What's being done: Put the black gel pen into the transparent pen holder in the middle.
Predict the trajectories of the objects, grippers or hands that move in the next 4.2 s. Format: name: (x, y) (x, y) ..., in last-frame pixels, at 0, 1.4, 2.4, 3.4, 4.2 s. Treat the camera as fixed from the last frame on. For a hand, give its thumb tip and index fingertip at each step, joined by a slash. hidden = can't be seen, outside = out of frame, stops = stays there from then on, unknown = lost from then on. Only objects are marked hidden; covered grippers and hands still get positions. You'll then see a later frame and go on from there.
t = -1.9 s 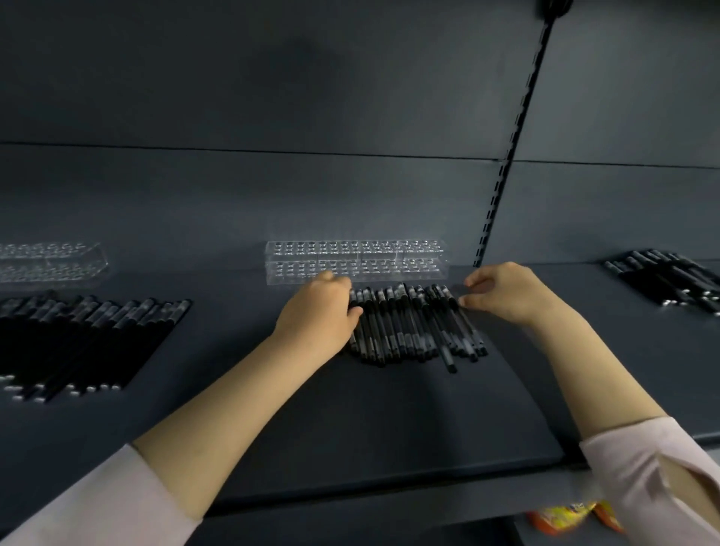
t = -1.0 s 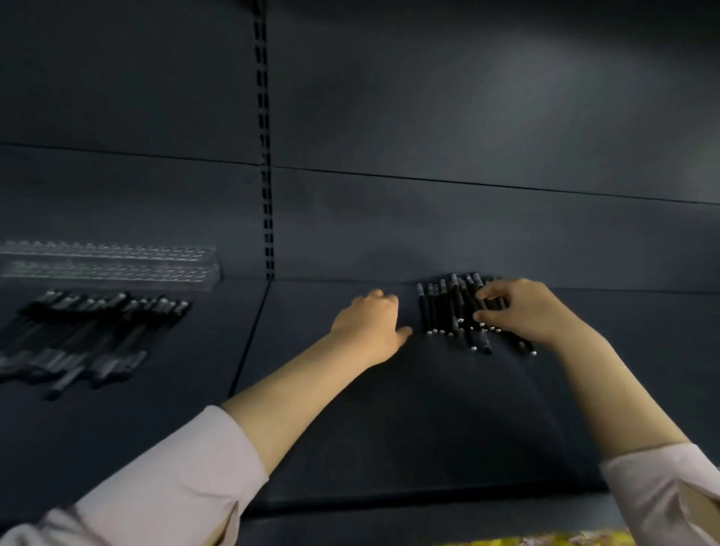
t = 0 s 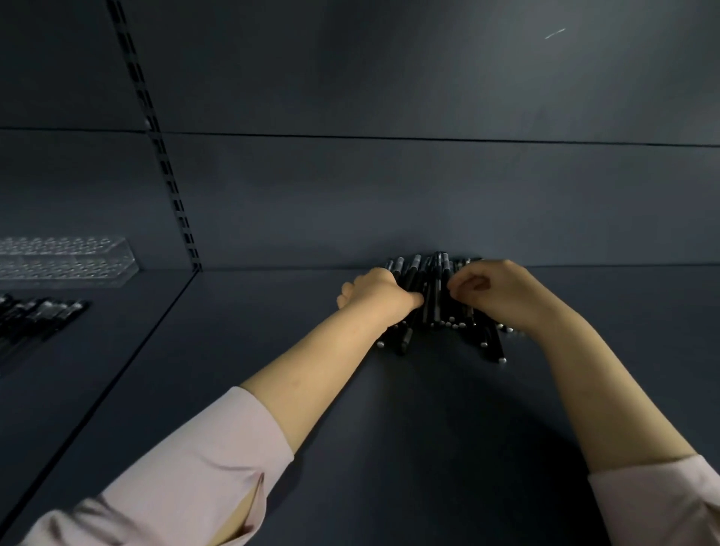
bunch of black gel pens: (403, 297) (95, 316) outside outside outside
left hand: (421, 292)/(390, 291) (51, 318)/(83, 318) outside outside outside
right hand: (451, 291)/(446, 290) (121, 252)/(147, 236) outside outside outside

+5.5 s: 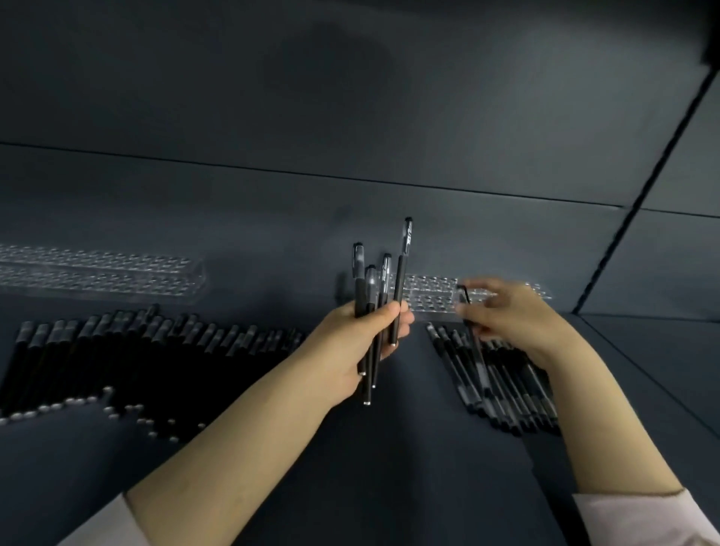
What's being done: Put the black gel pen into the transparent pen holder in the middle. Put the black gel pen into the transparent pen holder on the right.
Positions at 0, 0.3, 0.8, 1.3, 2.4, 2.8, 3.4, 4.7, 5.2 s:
bunch of black gel pens: (377, 310) (386, 337) (391, 340) (298, 329) (186, 337) (184, 359) hidden hidden hidden
clear-barrel black gel pen: (475, 340) (496, 376) (500, 383) hidden hidden hidden hidden hidden hidden
black gel pen: (402, 281) (411, 315) (418, 321) (327, 329) (264, 371) hidden hidden hidden hidden
left hand: (396, 307)/(407, 308) (406, 327)/(411, 329) (412, 337)/(422, 337) (326, 309)/(348, 322) (202, 318)/(199, 327) (205, 343)/(191, 321) (219, 329)/(217, 309) outside outside
right hand: (457, 311)/(456, 292) (466, 345)/(468, 324) (445, 307)/(444, 305) (336, 266)/(327, 262) (253, 325)/(261, 317) (255, 328)/(264, 313) (288, 327)/(298, 311) outside outside

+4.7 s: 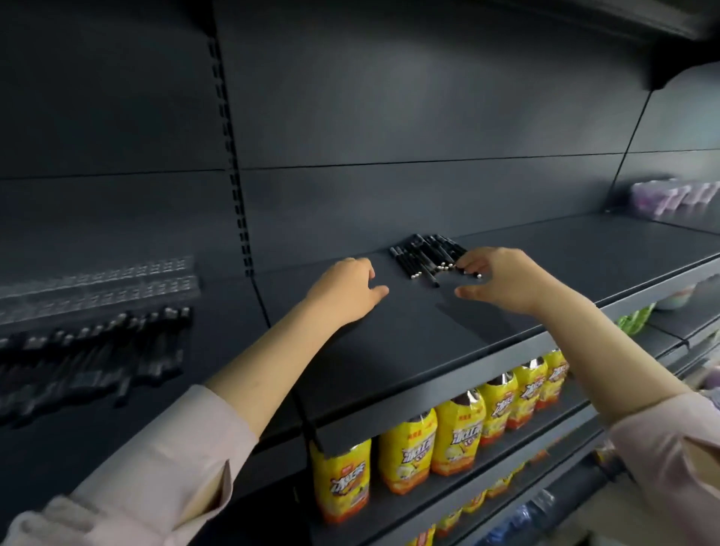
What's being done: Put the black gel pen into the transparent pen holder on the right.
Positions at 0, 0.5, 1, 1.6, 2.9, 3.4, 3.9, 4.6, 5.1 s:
bunch of black gel pens: (407, 259) (407, 259) (410, 258) (406, 262) (393, 265) (361, 287) (241, 354) (93, 342) (100, 321)
clear-barrel black gel pen: hidden hidden hidden hidden hidden hidden (282, 346) (206, 334) (173, 342)
left hand: (385, 283)/(371, 271) (450, 289)/(410, 251) (446, 259)/(399, 249) (433, 252)/(392, 254) (419, 256)/(395, 263) (381, 279)/(384, 287) (258, 341)/(266, 350) (104, 338)/(120, 341) (99, 316)/(115, 312)
right hand: (454, 290)/(457, 265) (469, 277)/(456, 247) (454, 266)/(430, 243) (464, 263)/(435, 242) (450, 245)/(435, 236) (375, 248)/(377, 256) (252, 294)/(251, 293) (193, 299)/(201, 295) (138, 275)/(138, 281)

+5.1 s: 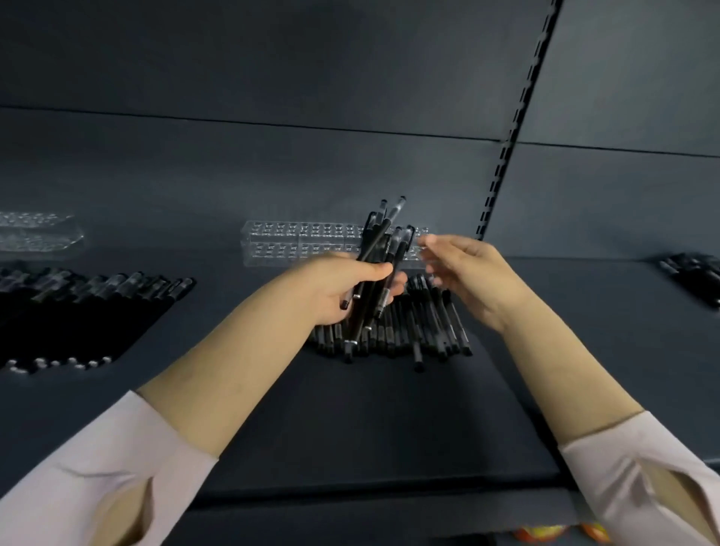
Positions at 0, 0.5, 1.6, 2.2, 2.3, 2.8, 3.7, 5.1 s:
bunch of black gel pens: (374, 276) (365, 281) (353, 278) (94, 246) (69, 248) (54, 270) (28, 261) (44, 262)
clear-barrel black gel pen: (394, 270) (458, 271) hidden hidden hidden hidden hidden hidden
black gel pen: hidden hidden (379, 295) (211, 272) (220, 302) (199, 319) hidden hidden
left hand: (392, 275)/(398, 273) (382, 280)/(387, 277) (372, 279)/(385, 278) (110, 245)/(135, 242) (85, 248)/(113, 246) (60, 269)/(89, 272) (37, 256)/(65, 257) (48, 264)/(79, 274)
right hand: (423, 242)/(415, 246) (455, 246)/(459, 237) (393, 247)/(385, 249) (212, 232)/(216, 230) (212, 259)/(216, 253) (189, 280)/(207, 280) (146, 220)/(145, 218) (217, 225)/(208, 231)

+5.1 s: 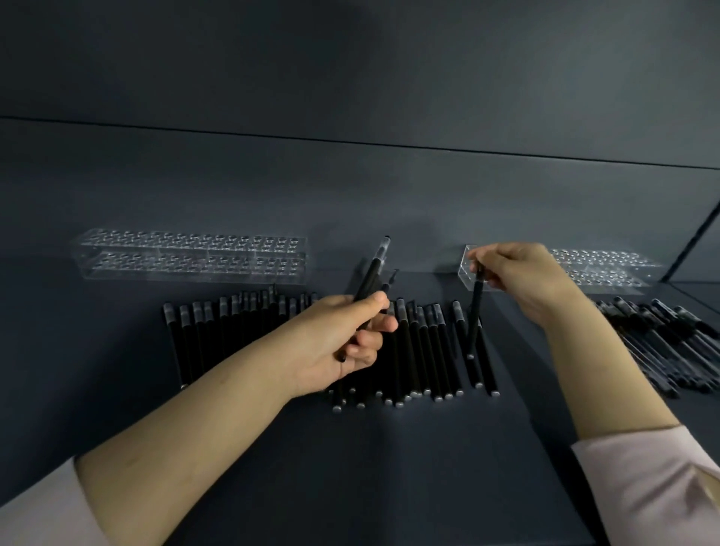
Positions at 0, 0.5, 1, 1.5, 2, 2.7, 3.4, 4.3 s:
black gel pen: (476, 308) (471, 341) hidden hidden hidden hidden hidden hidden
black gel pen: hidden (388, 284) (401, 276) (419, 341) (419, 341) hidden hidden hidden
black gel pen: hidden hidden (371, 290) (364, 288) (400, 267) (435, 336) hidden hidden
clear-barrel black gel pen: hidden hidden hidden hidden hidden (372, 290) (676, 338) hidden
left hand: (386, 296)/(394, 305) (383, 287)/(401, 296) (388, 287)/(406, 295) (380, 289)/(398, 297) (386, 294)/(403, 308) (377, 280)/(381, 273) (596, 360)/(555, 307) (679, 328)/(627, 287)
right hand: (479, 253)/(466, 258) (434, 252)/(426, 266) (409, 249)/(413, 246) (410, 289)/(419, 296) (425, 236)/(422, 241) (415, 258)/(413, 278) (638, 283)/(639, 291) outside

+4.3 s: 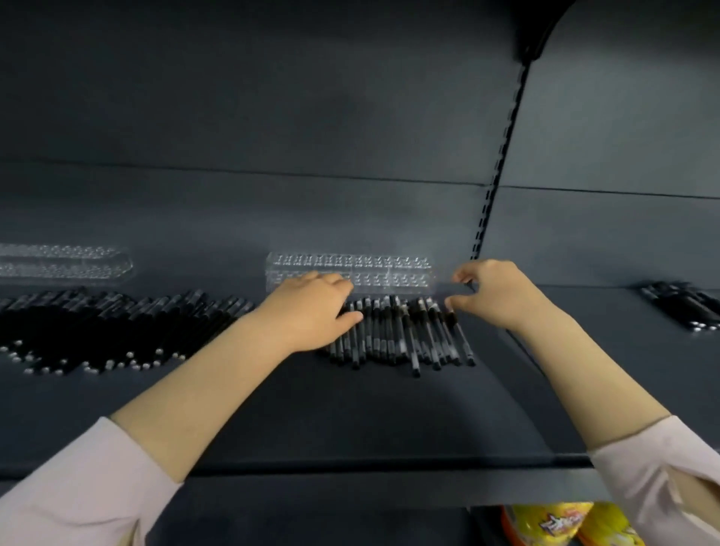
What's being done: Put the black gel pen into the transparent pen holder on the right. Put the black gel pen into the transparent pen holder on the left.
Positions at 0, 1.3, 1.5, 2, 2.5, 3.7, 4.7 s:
bunch of black gel pens: hidden (685, 302) (681, 301) (683, 301) (687, 295) (358, 271) (324, 272)
black gel pen: hidden hidden hidden hidden hidden (432, 277) (383, 315)
left hand: (369, 308)/(358, 277) (715, 306)/(652, 294) (716, 301)/(647, 291) (690, 312)/(663, 307) (690, 308)/(675, 301) (376, 275)/(384, 274) (340, 271)/(344, 269)
right hand: (451, 296)/(460, 278) outside/(711, 302) outside/(712, 302) outside/(711, 300) outside/(714, 299) (433, 258)/(437, 241) (371, 295)/(375, 275)

